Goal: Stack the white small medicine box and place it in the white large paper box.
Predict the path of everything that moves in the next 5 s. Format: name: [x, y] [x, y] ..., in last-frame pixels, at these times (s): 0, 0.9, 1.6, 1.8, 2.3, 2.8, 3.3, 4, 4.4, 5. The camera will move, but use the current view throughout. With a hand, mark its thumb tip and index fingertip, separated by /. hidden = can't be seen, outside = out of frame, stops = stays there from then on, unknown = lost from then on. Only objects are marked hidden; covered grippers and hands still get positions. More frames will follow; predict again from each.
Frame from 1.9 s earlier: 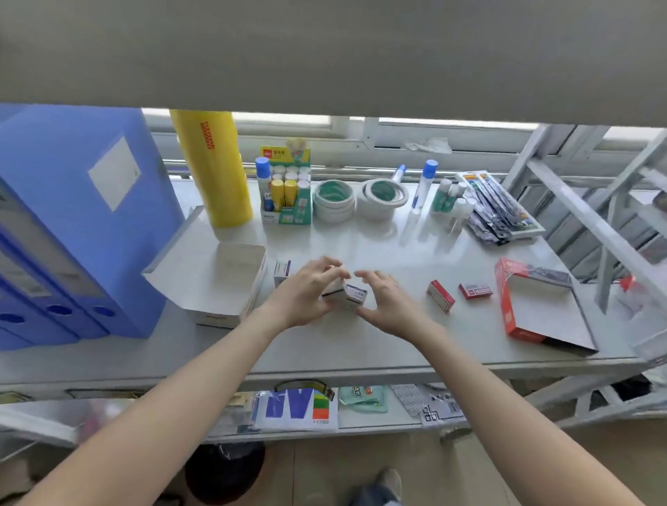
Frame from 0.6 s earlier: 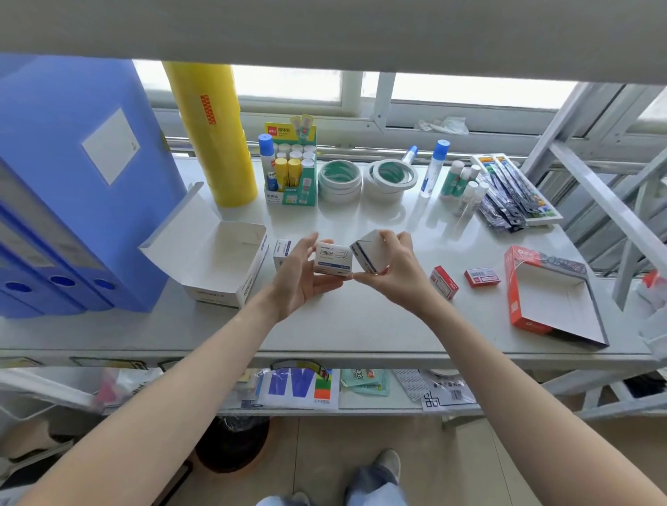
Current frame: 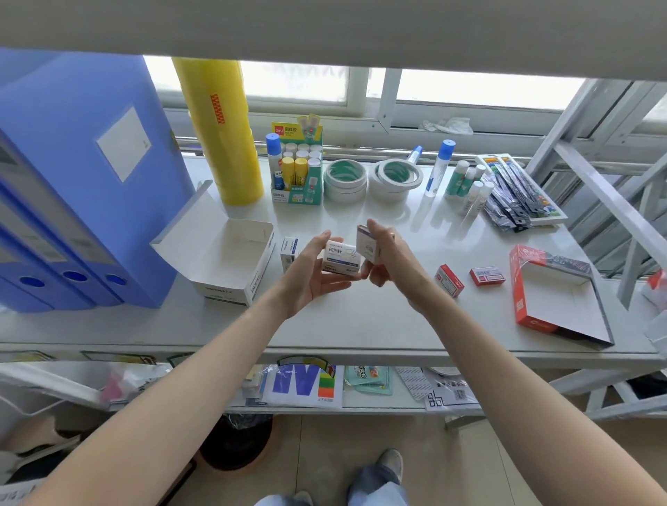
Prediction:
large white paper box: [228, 259] [228, 259] [228, 259] [228, 259] [228, 259] [246, 251] [269, 265] [273, 258] stops
small white medicine box: [342, 259] [337, 261] [335, 258] [334, 257] [297, 240] [284, 244] [273, 258] [241, 272] [242, 273] [242, 266]
small white medicine box: [368, 243] [351, 251] [338, 238] [337, 240] [307, 226] [292, 229] [277, 242] [240, 258] [241, 261] [239, 254]
left hand: [332, 234]/[350, 243] [338, 226]/[348, 244] [331, 234]/[345, 238] [328, 236]/[347, 243] [275, 230]/[278, 225] [253, 284]/[270, 277] [260, 294]/[279, 277] [244, 282]/[237, 254] [247, 279]/[234, 256] [236, 273]/[225, 252]
right hand: [365, 220]/[360, 244] [361, 243]/[359, 216] [341, 232]/[355, 218] [332, 265]/[331, 218] [294, 249]/[312, 228] [284, 252]/[301, 233] [270, 263]/[284, 240] [246, 275]/[247, 249] [250, 276]/[253, 242] [260, 264]/[258, 251]

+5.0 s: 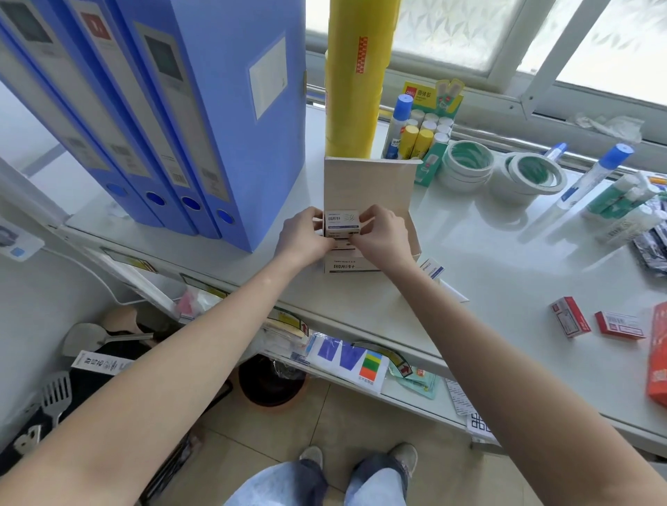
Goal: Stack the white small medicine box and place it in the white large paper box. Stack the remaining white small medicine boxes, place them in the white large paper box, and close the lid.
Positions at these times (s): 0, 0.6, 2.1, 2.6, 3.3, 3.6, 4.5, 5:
large white paper box: [370, 232] [367, 228] [372, 216] [372, 216] [372, 216] [372, 216] [372, 216] [373, 230]
small white medicine box: [430, 269] [430, 269] [464, 244] [466, 244] [470, 242] [470, 248] [453, 252] [413, 225]
small white medicine box: [453, 291] hidden [525, 260] [552, 254] [557, 244] [556, 245] [472, 237] [428, 207]
left hand: [333, 239]/[325, 214] [340, 230]/[312, 196] [458, 258]/[457, 221] [458, 255]/[456, 225] [481, 238]/[446, 218] [443, 202]/[464, 239] [451, 220]/[456, 235] [358, 212]/[337, 205]
right hand: [358, 237]/[358, 222] [363, 230]/[365, 215] [488, 249]/[489, 234] [496, 260]/[512, 226] [507, 244]/[520, 222] [498, 242]/[523, 224] [443, 251]/[449, 225] [411, 228]/[419, 207]

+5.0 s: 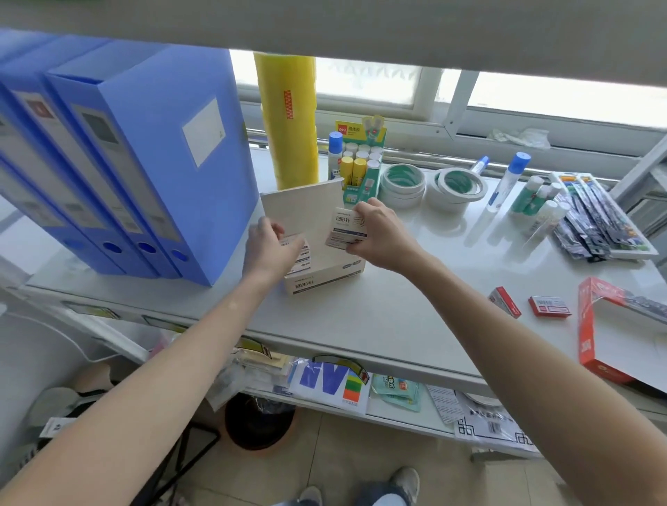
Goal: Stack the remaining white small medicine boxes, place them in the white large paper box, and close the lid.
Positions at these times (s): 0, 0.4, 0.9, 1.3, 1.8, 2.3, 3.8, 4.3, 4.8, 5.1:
small white medicine box: [342, 240] [329, 248] [323, 255] [323, 256] [321, 256] [322, 254] [326, 258] hidden hidden hidden
small white medicine box: [349, 223] [329, 233] [322, 241] [323, 241] [321, 239] [321, 238] [326, 239] hidden hidden hidden
left hand: [301, 236]/[283, 233] [308, 265]/[282, 247] [293, 272]/[288, 250] [294, 270]/[290, 248] [293, 268]/[286, 246] [300, 257]/[292, 241] [297, 249]/[278, 213] [291, 255]/[284, 236] [290, 264]/[289, 251] [298, 285]/[295, 243]
right hand: [348, 245]/[354, 225] [338, 252]/[337, 231] [336, 251]/[329, 229] [341, 246]/[335, 219] [340, 248]/[336, 232] [343, 244]/[332, 236] [360, 234]/[363, 200] [362, 252]/[353, 221] [360, 258]/[349, 245] [338, 274]/[330, 240]

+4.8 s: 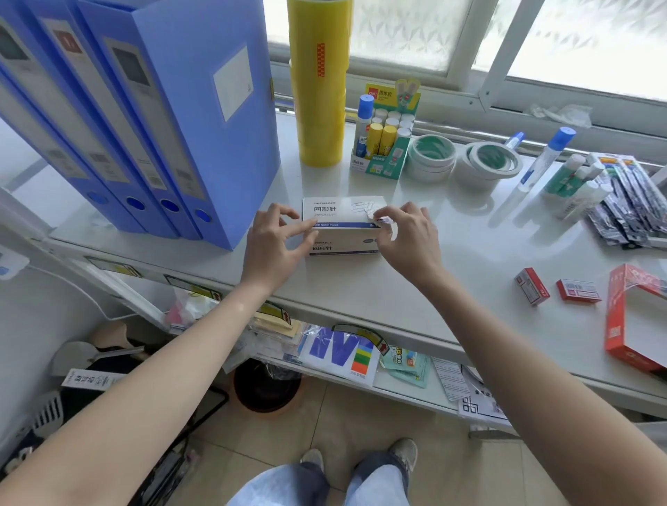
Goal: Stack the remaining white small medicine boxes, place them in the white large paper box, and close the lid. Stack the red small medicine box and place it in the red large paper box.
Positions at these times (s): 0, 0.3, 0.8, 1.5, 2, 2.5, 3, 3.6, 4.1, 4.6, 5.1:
large white paper box: [344, 225] [343, 225] [344, 225] [340, 223] [315, 214] [305, 212] stops
small red medicine box: [532, 286] [532, 286] [532, 286] [532, 286] [532, 286] [532, 286] [532, 286] [528, 282] [546, 279] [587, 293] [600, 294]
small red medicine box: [578, 291] [578, 291] [578, 291] [578, 291] [578, 291] [578, 291] [579, 291] [580, 290] [583, 280] [626, 285] outside
left hand: [316, 230]/[314, 218] [321, 254]/[321, 210] [309, 248]/[322, 221] [320, 223]/[315, 214] [291, 212]/[278, 193] [350, 202]/[347, 168] [494, 271]/[487, 235] [540, 300]/[522, 260] [570, 296]/[545, 246] [609, 316]/[602, 277] [607, 306]/[600, 284]
right hand: [387, 230]/[375, 215] [363, 244]/[357, 209] [359, 253]/[350, 215] [376, 220]/[367, 223] [339, 212]/[350, 214] [405, 216]/[412, 204] [555, 260]/[553, 242] [601, 301]/[575, 267] [579, 290]/[576, 263] [614, 296]/[614, 269] [644, 302]/[665, 280]

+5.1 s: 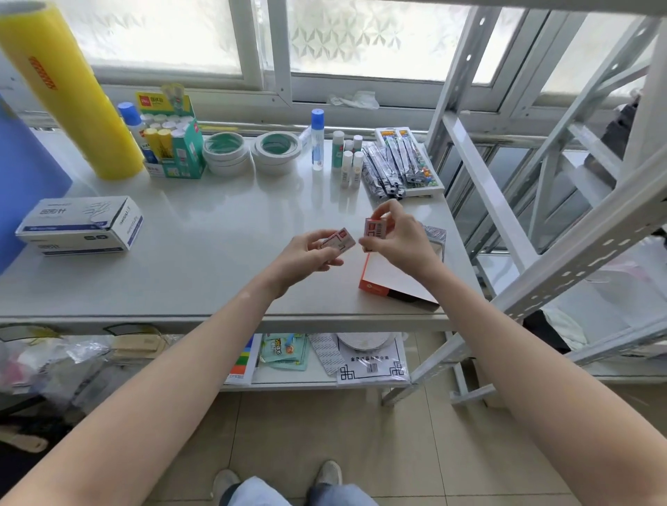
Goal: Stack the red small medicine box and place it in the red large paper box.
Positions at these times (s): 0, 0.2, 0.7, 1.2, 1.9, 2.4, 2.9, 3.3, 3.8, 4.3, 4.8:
small red medicine box: [339, 242] [334, 242] [341, 238] [370, 241] [396, 242] [396, 242] [346, 239] stops
small red medicine box: [375, 228] [388, 223] [372, 237] [399, 241] [422, 246] [382, 242] [368, 244] stops
large red paper box: [403, 266] [403, 266] [403, 266] [403, 266] [403, 266] [403, 266] [365, 259] stops
left hand: [337, 251]/[340, 234] [334, 250]/[338, 230] [353, 239]/[354, 232] [371, 244]/[364, 232] [374, 248]/[365, 221] [354, 254]/[352, 224] [344, 236]/[338, 221] [365, 232]/[358, 239] [352, 255]/[332, 215] stops
right hand: [359, 240]/[372, 219] [366, 233]/[384, 215] [375, 251]/[368, 223] [380, 257]/[384, 233] [408, 248]/[417, 237] [370, 242]/[385, 233] [348, 249]/[368, 231] [361, 256]/[369, 236] [372, 248]/[379, 236] [376, 247]/[382, 236] [381, 255]/[376, 249]

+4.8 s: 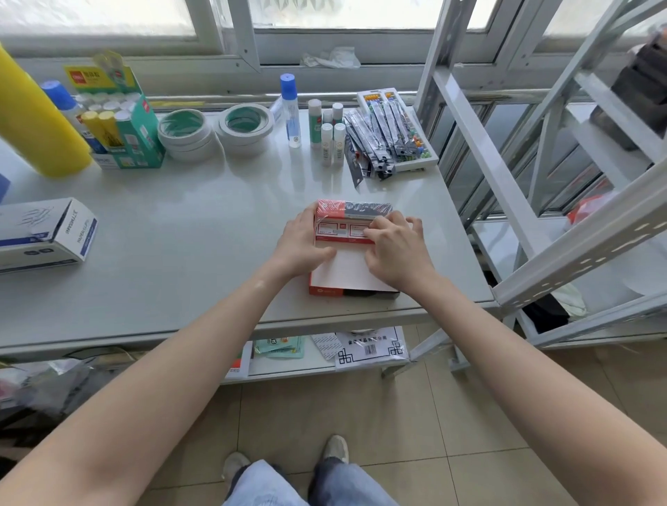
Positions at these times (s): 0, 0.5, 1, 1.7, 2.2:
small red medicine box: [362, 232] [209, 228] stops
large red paper box: [354, 249] [355, 249] [314, 245] [175, 249] [167, 248]
left hand: [337, 250]/[319, 203] [325, 245]/[308, 202] [271, 247]/[271, 201] [134, 256]/[134, 226] [131, 251]/[129, 227]
right hand: [372, 245]/[366, 236] [389, 238]/[395, 215] [355, 238]/[353, 214] [215, 237]/[211, 230] [200, 237]/[205, 235]

